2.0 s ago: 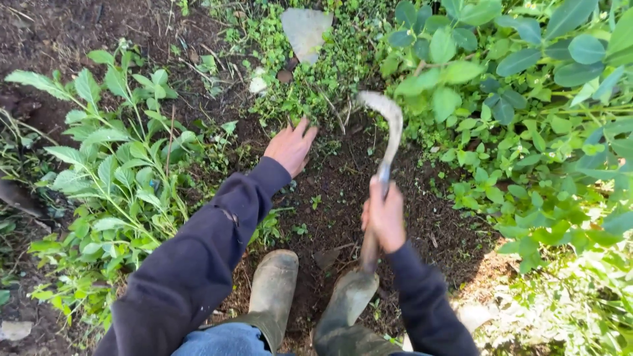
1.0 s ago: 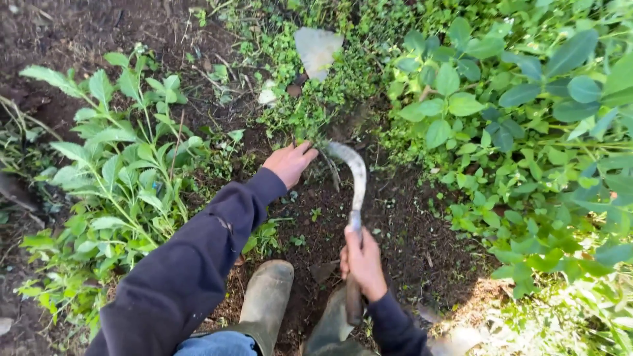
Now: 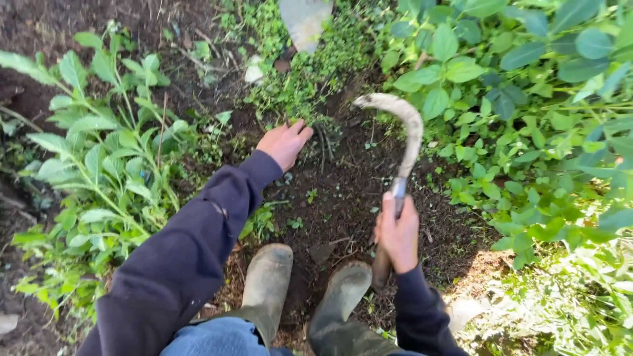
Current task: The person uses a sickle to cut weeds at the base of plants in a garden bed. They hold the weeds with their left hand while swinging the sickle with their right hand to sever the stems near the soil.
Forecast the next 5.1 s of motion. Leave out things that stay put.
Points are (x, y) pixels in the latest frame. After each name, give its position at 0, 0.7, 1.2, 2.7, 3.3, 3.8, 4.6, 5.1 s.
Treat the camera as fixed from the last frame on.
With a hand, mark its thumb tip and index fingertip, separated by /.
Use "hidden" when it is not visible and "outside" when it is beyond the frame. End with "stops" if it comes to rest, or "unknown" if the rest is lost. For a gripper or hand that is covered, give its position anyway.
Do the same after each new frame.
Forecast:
curved sickle with wooden handle: (400, 184) (401, 188) (407, 192) (374, 159) (358, 160) (348, 174) (341, 172) (351, 165)
clump of small-leaved weeds: (295, 107) (296, 105) (297, 100) (286, 101) (282, 102) (275, 97) stops
left hand: (293, 148)/(305, 133) (295, 151)/(309, 132) (308, 150)/(341, 127) (279, 146)/(296, 128) (274, 147)/(290, 131) (276, 152)/(282, 117) (267, 146)/(281, 120) (266, 146)/(281, 121)
right hand: (387, 195)/(382, 206) (392, 197)/(382, 207) (394, 205)/(387, 214) (368, 173)/(361, 181) (355, 171)/(350, 182) (344, 189)/(337, 198) (336, 186)/(330, 196) (344, 178)/(340, 189)

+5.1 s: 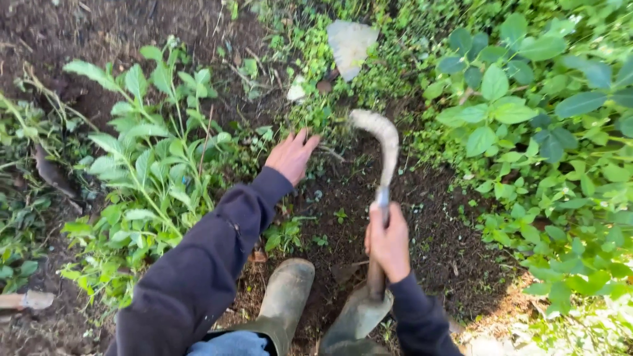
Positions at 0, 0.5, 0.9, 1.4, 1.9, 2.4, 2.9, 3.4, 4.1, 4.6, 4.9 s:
curved sickle with wooden handle: (383, 192) (385, 172) (382, 191) (414, 162) (354, 173) (339, 200) (351, 196) (342, 173) (333, 176) (339, 206) (320, 213)
small pale flat stone: (296, 90) (296, 90) (296, 90) (296, 90) (296, 90) (296, 90) (296, 90) (296, 90) (296, 90) (284, 111) (279, 114)
clump of small-leaved weeds: (312, 121) (307, 120) (306, 111) (313, 110) (298, 111) (286, 116) (284, 118) (267, 123) (269, 115) (255, 121) (266, 140)
left hand: (298, 163)/(314, 140) (294, 161)/(310, 140) (306, 145)/(335, 119) (312, 149)/(330, 137) (293, 145)/(313, 135) (280, 149)/(297, 140) (276, 151)/(295, 140) (269, 160)/(262, 122) (280, 135)/(280, 125) (271, 141)/(275, 129) (266, 159)/(273, 146)
right hand: (375, 204)/(370, 214) (371, 187)/(372, 195) (373, 209)/(376, 211) (403, 177)/(405, 180) (343, 181)/(340, 190) (328, 210)/(326, 219) (338, 205)/(337, 218) (329, 186)/(334, 198) (325, 188)/(329, 194) (327, 218)/(333, 223) (310, 228)/(318, 235)

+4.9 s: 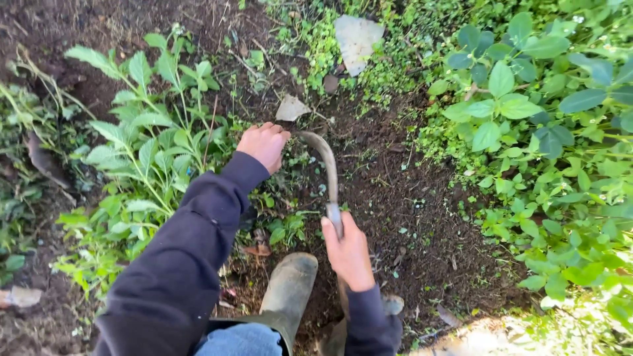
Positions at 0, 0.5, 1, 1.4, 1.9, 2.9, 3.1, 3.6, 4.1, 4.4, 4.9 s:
curved sickle with wooden handle: (333, 208) (369, 223) (380, 204) (364, 189) (329, 197) (363, 186) (343, 212) (336, 208) (382, 210) (455, 246) (548, 322)
clump of small-leaved weeds: (277, 133) (309, 148) (272, 125) (272, 125) (256, 124) (242, 131) (242, 131) (248, 127) (235, 144) (235, 144) hidden
left hand: (276, 153)/(284, 139) (309, 169)/(305, 142) (323, 150)/(320, 152) (286, 154)/(286, 155) (288, 160)/(284, 146) (284, 135)/(282, 137) (281, 140)/(280, 143) (289, 155)/(279, 152) (288, 174)/(276, 164) (346, 195)/(337, 190) (409, 249)/(400, 248)
right hand: (324, 222)/(330, 229) (357, 233)/(354, 243) (368, 212)/(363, 219) (354, 194)/(347, 203) (318, 207)/(321, 221) (351, 194)/(346, 206) (335, 223)/(327, 234) (326, 220)/(332, 228) (377, 230)/(392, 230) (455, 268)/(466, 259) (538, 336)/(537, 340)

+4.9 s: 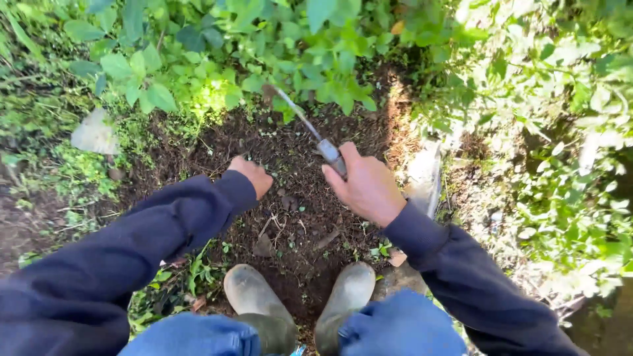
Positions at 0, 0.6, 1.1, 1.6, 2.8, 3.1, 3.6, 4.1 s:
curved sickle with wooden handle: (326, 148) (478, 174) (561, 160) (401, 184) (371, 192) (381, 190) (374, 183) (390, 190)
left hand: (256, 185)/(255, 189) (357, 191)/(354, 188) (379, 123)/(388, 112) (366, 97)/(372, 92) (357, 110)/(363, 102) (346, 106)/(353, 98) (330, 120)/(353, 111) (371, 102)/(392, 77)
right hand: (325, 168)/(338, 166) (463, 188)/(472, 190) (534, 178)/(535, 196) (392, 185)/(386, 197) (366, 190)/(354, 196) (374, 190)/(361, 196) (364, 184)/(356, 192) (380, 187)/(371, 194)

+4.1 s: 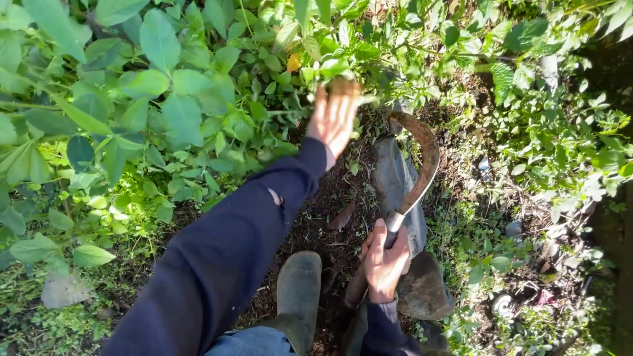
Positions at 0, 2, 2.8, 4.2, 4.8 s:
curved sickle with wooden handle: (396, 219) (415, 202) (361, 210) (346, 167) (343, 167)
left hand: (344, 119)/(351, 86) (346, 126)/(354, 115) (269, 133)/(271, 138) (277, 106)/(277, 103) (272, 109)/(274, 103)
right hand: (382, 221)/(378, 230) (403, 207)/(402, 212) (348, 219)/(352, 230) (328, 175)/(328, 188) (329, 183)/(328, 195)

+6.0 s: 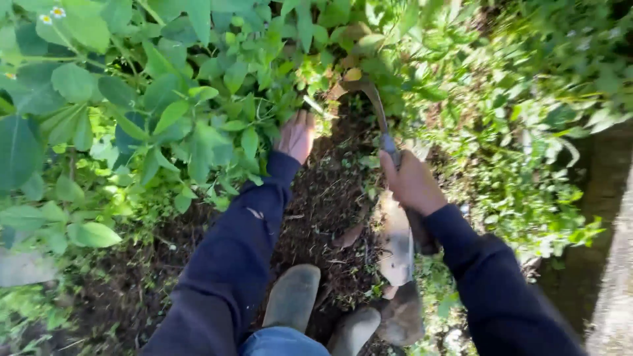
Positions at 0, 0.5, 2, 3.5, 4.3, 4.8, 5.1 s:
curved sickle with wooden handle: (388, 143) (389, 187) (403, 164) (384, 175) (380, 201) (391, 186) (417, 196)
left hand: (305, 124)/(310, 117) (316, 130)/(311, 125) (303, 130)/(308, 124) (299, 143)/(309, 129) (289, 154)/(284, 145) (295, 154)/(295, 142) (326, 160)/(344, 140)
right hand: (378, 154)/(394, 168) (379, 186)/(377, 209) (398, 172)/(386, 199) (386, 186)/(373, 200) (380, 201)/(370, 223) (386, 195)/(379, 217) (412, 202)/(400, 215)

